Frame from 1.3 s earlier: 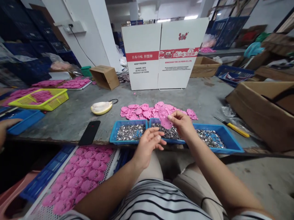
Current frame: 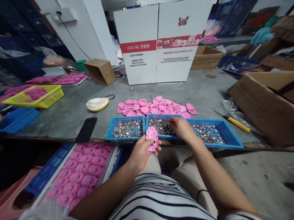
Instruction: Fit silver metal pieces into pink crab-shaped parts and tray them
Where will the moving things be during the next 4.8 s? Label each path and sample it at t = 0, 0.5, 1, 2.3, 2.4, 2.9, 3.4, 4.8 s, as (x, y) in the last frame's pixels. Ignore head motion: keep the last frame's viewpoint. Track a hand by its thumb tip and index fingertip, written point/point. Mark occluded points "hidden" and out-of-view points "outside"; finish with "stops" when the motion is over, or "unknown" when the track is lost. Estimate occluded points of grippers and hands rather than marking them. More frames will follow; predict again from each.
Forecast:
pink crab-shaped plastic part: (152, 139) (151, 138) (148, 137) (152, 135) (152, 135) (149, 136) (148, 136) (145, 135)
left hand: (157, 139)/(156, 137) (160, 142)/(155, 137) (157, 143)/(152, 138) (146, 128)/(156, 123) (146, 129)/(157, 125) (143, 130)/(153, 132) (144, 130)/(150, 132) (149, 140)/(146, 124)
right hand: (171, 123)/(168, 124) (159, 141)/(161, 145) (157, 142)/(156, 143) (156, 137)/(158, 141) (156, 137)/(158, 136) (167, 125)/(166, 125) (168, 123)/(167, 124) (153, 134)/(158, 137)

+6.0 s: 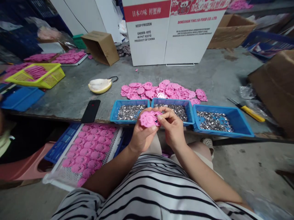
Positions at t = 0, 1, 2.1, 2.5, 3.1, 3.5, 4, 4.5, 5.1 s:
pink crab-shaped plastic part: (150, 119) (110, 112) (133, 114) (136, 118) (143, 117) (144, 120) stops
left hand: (159, 126)/(150, 111) (109, 113)/(109, 98) (145, 114)/(135, 109) (149, 118)/(142, 112) (149, 123)/(146, 107) (152, 128)/(144, 110) (153, 128)/(147, 113) stops
right hand: (157, 116)/(159, 120) (139, 115)/(137, 117) (144, 115)/(145, 115) (147, 119)/(147, 119) (152, 117)/(156, 118) (150, 117)/(154, 122) (149, 118)/(154, 122) (149, 119)/(153, 122) (147, 119)/(153, 122)

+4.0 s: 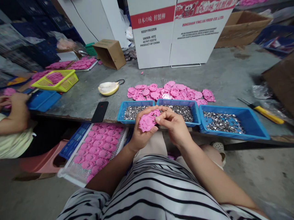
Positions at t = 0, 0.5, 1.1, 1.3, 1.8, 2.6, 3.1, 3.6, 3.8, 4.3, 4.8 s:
pink crab-shaped plastic part: (149, 120) (149, 121) (148, 121) (148, 119) (144, 117) (152, 123) (153, 124) (159, 123) (160, 124) (160, 124) (159, 118)
left hand: (157, 127)/(151, 113) (157, 128)/(151, 113) (158, 128)/(151, 112) (156, 126)/(150, 109) (152, 120)/(146, 108) (154, 123)/(157, 116) (157, 126)/(158, 117) (163, 126)/(165, 122) (164, 128)/(165, 123) (168, 127)/(166, 122) (172, 122)/(164, 118)
right hand: (154, 117)/(159, 122) (154, 118)/(158, 122) (151, 118)/(157, 121) (150, 118)/(158, 119) (155, 116)/(158, 118) (214, 123)/(209, 123) (216, 122)/(212, 123) (218, 118)/(213, 118) (217, 118)/(212, 118) (196, 112)/(201, 115) (172, 119)/(172, 123)

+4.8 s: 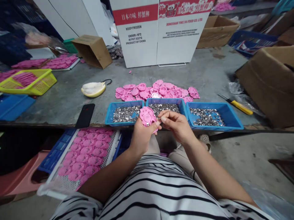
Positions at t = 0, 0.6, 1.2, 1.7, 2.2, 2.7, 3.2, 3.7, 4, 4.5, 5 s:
pink crab-shaped plastic part: (149, 118) (143, 117) (150, 122) (156, 121) (153, 121) (150, 119) (147, 119) (147, 119) (149, 120) (153, 125) (155, 126)
left hand: (162, 121)/(154, 117) (155, 120)/(149, 117) (162, 125)/(155, 122) (168, 126)/(161, 121) (164, 124)/(158, 120) (163, 122)/(156, 119) (160, 123)/(153, 120) (159, 125)/(153, 120) (160, 126)/(153, 119) (154, 124)/(155, 114) (156, 125)/(157, 115)
right hand: (161, 118)/(162, 122) (165, 118)/(165, 122) (193, 116)/(189, 117) (177, 118)/(179, 118) (163, 122)/(163, 127) (165, 124)/(157, 122) (164, 125)/(157, 116) (158, 122)/(161, 125) (157, 122)/(160, 128) (159, 124)/(161, 128) (159, 126)/(163, 132)

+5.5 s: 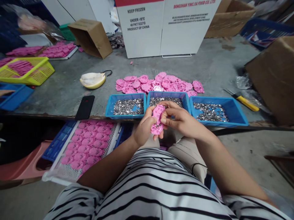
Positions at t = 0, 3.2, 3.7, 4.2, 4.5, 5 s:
pink crab-shaped plastic part: (198, 87) (198, 87) (198, 87) (205, 72) (150, 113) (146, 125)
right hand: (160, 119)/(166, 127) (147, 131)/(151, 134) (201, 82)/(202, 80) (200, 80)/(204, 73) (156, 121)/(151, 101) (171, 107)/(167, 108)

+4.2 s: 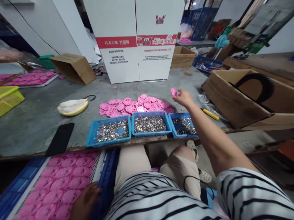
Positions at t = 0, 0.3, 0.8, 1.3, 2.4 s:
pink crab-shaped plastic part: (175, 93) (134, 136) (132, 147) (139, 138) (134, 145)
right hand: (173, 99)/(175, 94) (140, 142)/(134, 123) (154, 125)/(151, 125) (149, 131)/(151, 130) (143, 147)/(145, 147)

